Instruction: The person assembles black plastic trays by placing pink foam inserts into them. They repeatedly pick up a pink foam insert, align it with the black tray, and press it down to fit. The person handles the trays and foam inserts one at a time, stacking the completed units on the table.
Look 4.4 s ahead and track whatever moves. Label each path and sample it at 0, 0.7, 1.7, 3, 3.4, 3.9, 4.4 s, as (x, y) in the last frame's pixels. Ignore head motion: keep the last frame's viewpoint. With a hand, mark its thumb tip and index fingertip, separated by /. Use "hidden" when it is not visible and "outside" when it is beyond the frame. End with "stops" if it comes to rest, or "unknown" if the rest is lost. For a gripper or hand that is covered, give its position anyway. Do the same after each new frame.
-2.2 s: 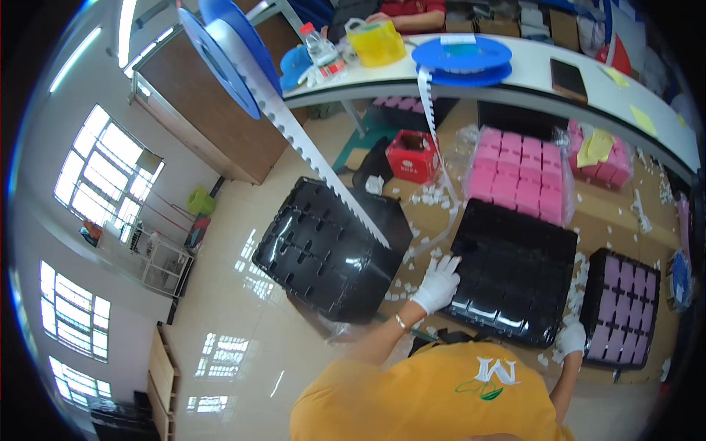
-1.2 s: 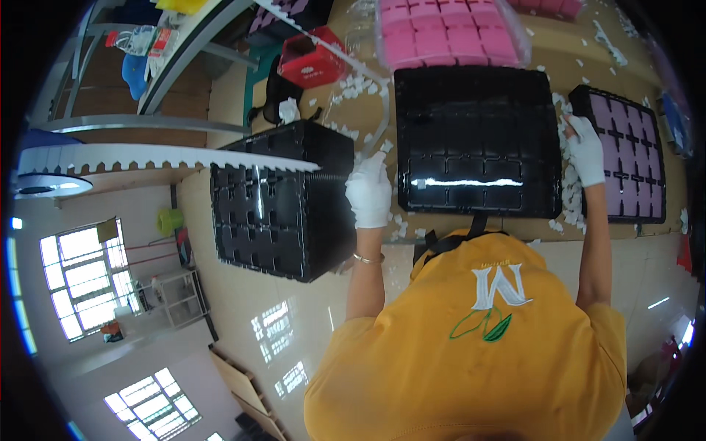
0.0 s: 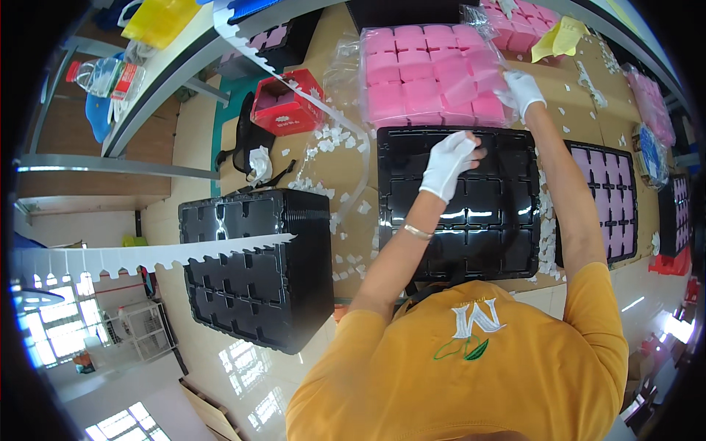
pink foam insert sheet: (432, 75) (439, 72) (461, 165) (462, 201) stops
left hand: (471, 138)/(473, 133) (390, 88)/(402, 88) (391, 191)/(369, 165) (390, 251)/(375, 226) (390, 251)/(378, 226) (393, 266)/(382, 245) (406, 272)/(391, 246)
right hand: (503, 70)/(501, 72) (527, 68)/(514, 71) (538, 187)/(535, 169) (520, 245)/(531, 216) (524, 246)/(533, 217) (535, 267)/(544, 249) (511, 269)/(528, 244)

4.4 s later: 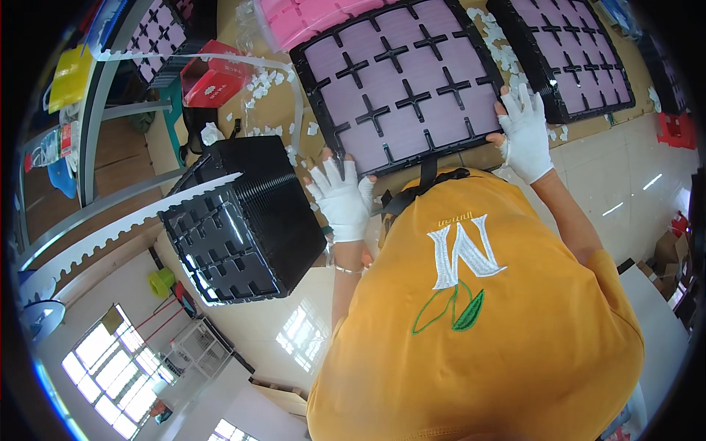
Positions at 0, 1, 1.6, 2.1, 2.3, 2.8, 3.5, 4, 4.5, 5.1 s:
black plastic tray: (399, 82) (399, 82) (399, 82) (399, 82) (399, 82) (399, 81) (552, 58) (566, 50) (565, 51) (572, 44)
pink foam insert sheet: (399, 80) (399, 80) (399, 80) (399, 80) (399, 80) (400, 81) (549, 59) (564, 49) (565, 51) (573, 44)
left hand: (375, 175)/(348, 155) (365, 158)/(357, 143) (359, 81)/(337, 60) (351, 73)/(329, 59) (346, 77)/(324, 68) (319, 128)/(316, 123) (468, 63)/(458, 60) (518, 58)/(509, 57) (526, 73)/(518, 68) (207, 62)/(179, 62)
right hand: (489, 134)/(498, 102) (483, 140)/(486, 104) (438, 46)/(438, 21) (433, 36)/(438, 15) (445, 36)/(455, 20) (491, 65)/(492, 59) (613, 75)/(606, 68) (609, 54)/(607, 54) (609, 49)/(608, 48) (399, 20)/(389, 7)

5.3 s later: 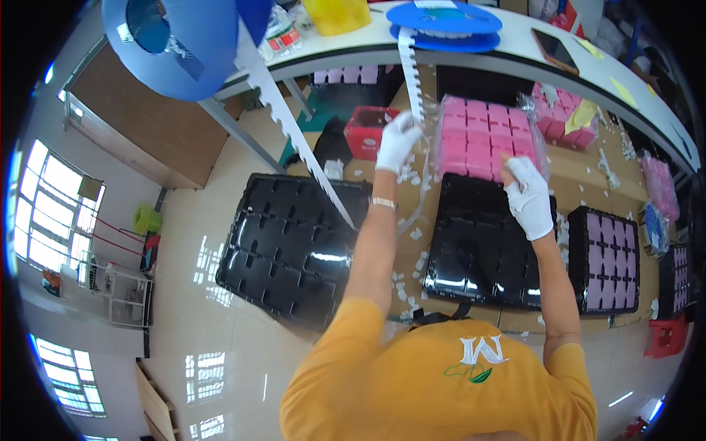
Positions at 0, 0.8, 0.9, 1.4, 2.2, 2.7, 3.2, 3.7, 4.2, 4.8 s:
strip of white adhesive tabs: (413, 79) (441, 136) (449, 139) (435, 129) (430, 136) (432, 127) (428, 135) (423, 143) (428, 124) (420, 118)
small white adhesive tab: hidden hidden (452, 179) (451, 174) (461, 197) stops
small white adhesive tab: hidden hidden hidden hidden hidden (431, 160) (448, 270) stops
small white adhesive tab: hidden hidden hidden hidden hidden hidden hidden hidden (424, 152) (550, 220)
left hand: (417, 129)/(418, 115) (445, 193)/(429, 168) (452, 193)/(436, 167) (434, 184)/(422, 164) (428, 177)/(431, 171) (426, 175)/(426, 168) (417, 158)/(411, 150) (423, 165)/(427, 164) (416, 165)/(413, 159) (410, 155)/(411, 156)
right hand: (504, 170)/(503, 155) (486, 140)/(488, 132) (468, 174)/(466, 171) (457, 173)/(462, 174) (461, 192)/(464, 186) (435, 160)/(438, 160) (454, 266)/(457, 264) (449, 202)/(452, 199) (431, 151)/(433, 155) (555, 216)/(559, 215)

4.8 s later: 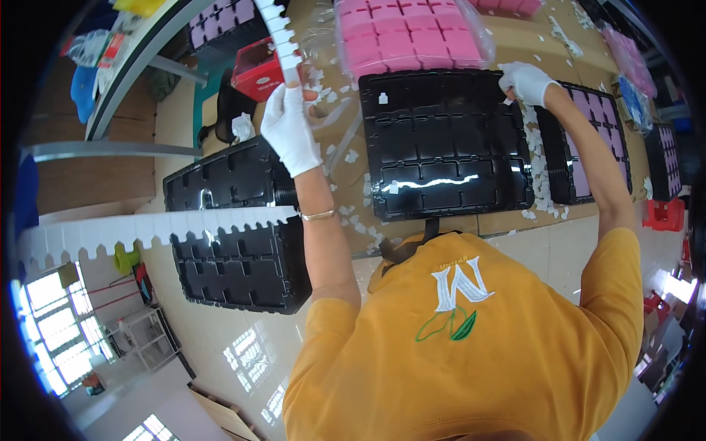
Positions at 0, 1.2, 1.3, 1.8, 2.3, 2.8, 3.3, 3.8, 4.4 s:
strip of white adhesive tabs: (281, 39) (260, 34) (271, 49) (293, 2) stops
small white adhesive tab: hidden (326, 54) (378, 78) (512, 177) stops
left hand: (294, 83)/(299, 82) (309, 81)/(299, 77) (311, 87)/(301, 80) (350, 159)/(333, 144) (384, 185)/(341, 170) (386, 177)/(344, 160) (384, 182)/(380, 173) (383, 186)/(383, 179) (382, 184)/(384, 178)
right hand: (513, 94)/(518, 93) (332, 53)/(340, 55) (386, 78)/(396, 80) (515, 173)/(518, 168) (520, 191)/(512, 177) (516, 186)/(513, 184) (516, 170)/(513, 167) (519, 178)/(516, 176) (513, 180)/(513, 178)

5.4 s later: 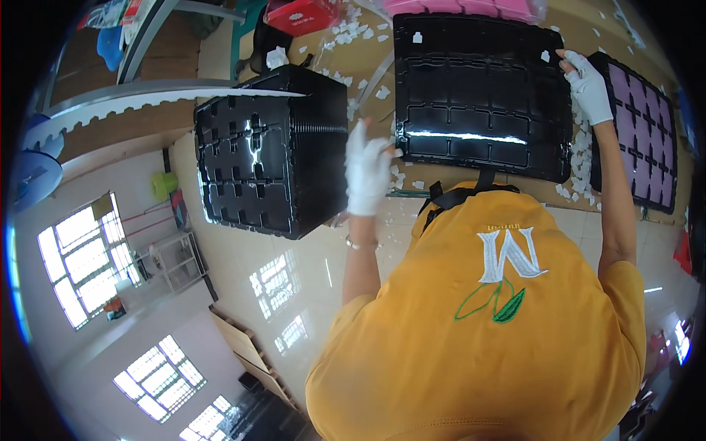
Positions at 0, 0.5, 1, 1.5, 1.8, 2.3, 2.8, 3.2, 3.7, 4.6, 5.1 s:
small white adhesive tab: (417, 37) (417, 37) (417, 37) (417, 37) (417, 37) (417, 37) (417, 37) (417, 37) (417, 37) (418, 38) (417, 71)
small white adhesive tab: (545, 55) (545, 55) (545, 55) (545, 55) (545, 55) (547, 57) (546, 56) (564, 94) hidden hidden hidden
left hand: (388, 150)/(388, 146) (418, 132)/(402, 105) (422, 129)/(377, 108) (422, 130)/(377, 109) (421, 131)/(380, 107) (420, 130)/(388, 106) (418, 138)/(396, 112) (416, 135)/(397, 111) (414, 121)/(399, 100) (411, 131)/(398, 114) (409, 131)/(399, 116)
right hand: (564, 63)/(559, 51) (567, 91)/(564, 80) (567, 91)/(565, 80) (553, 56)/(551, 56) (554, 58)/(554, 58) (550, 60)/(550, 57) (550, 55)/(554, 57) (575, 105)/(574, 102) (460, 31)/(457, 29) (431, 36)/(432, 35) (450, 67)/(449, 66)

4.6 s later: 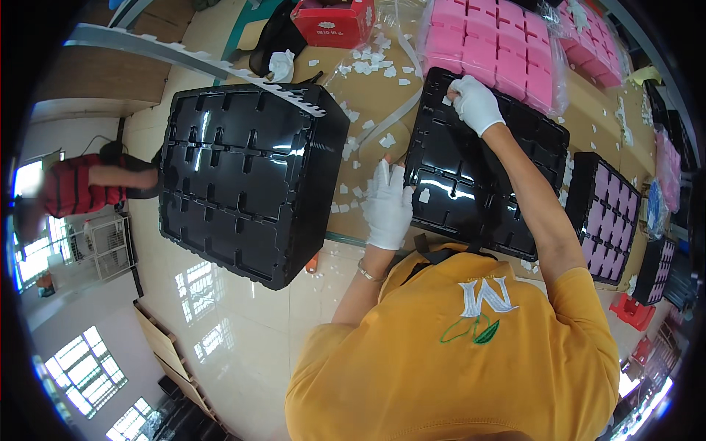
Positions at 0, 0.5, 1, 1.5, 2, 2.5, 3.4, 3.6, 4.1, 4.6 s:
small white adhesive tab: (448, 100) (455, 147) hidden hidden hidden hidden hidden hidden hidden hidden
small white adhesive tab: (425, 195) (425, 195) (425, 195) (426, 196) (426, 195) (417, 221) hidden hidden hidden hidden
left hand: (407, 189)/(399, 168) (406, 188)/(401, 170) (420, 193)/(419, 188) (417, 191)/(419, 185) (418, 185)/(417, 184) (399, 215)/(403, 212) (431, 50)/(442, 44) (433, 57)/(430, 42) (457, 65)/(451, 51) (511, 124)/(511, 115)
right hand: (454, 98)/(453, 96) (474, 144)/(474, 143) (549, 237)/(556, 221) (551, 229)/(559, 217) (549, 226)/(557, 214) (555, 238)/(562, 226) (545, 97)/(549, 94) (535, 92)/(539, 89) (550, 84)/(547, 84) (535, 93)/(552, 85)

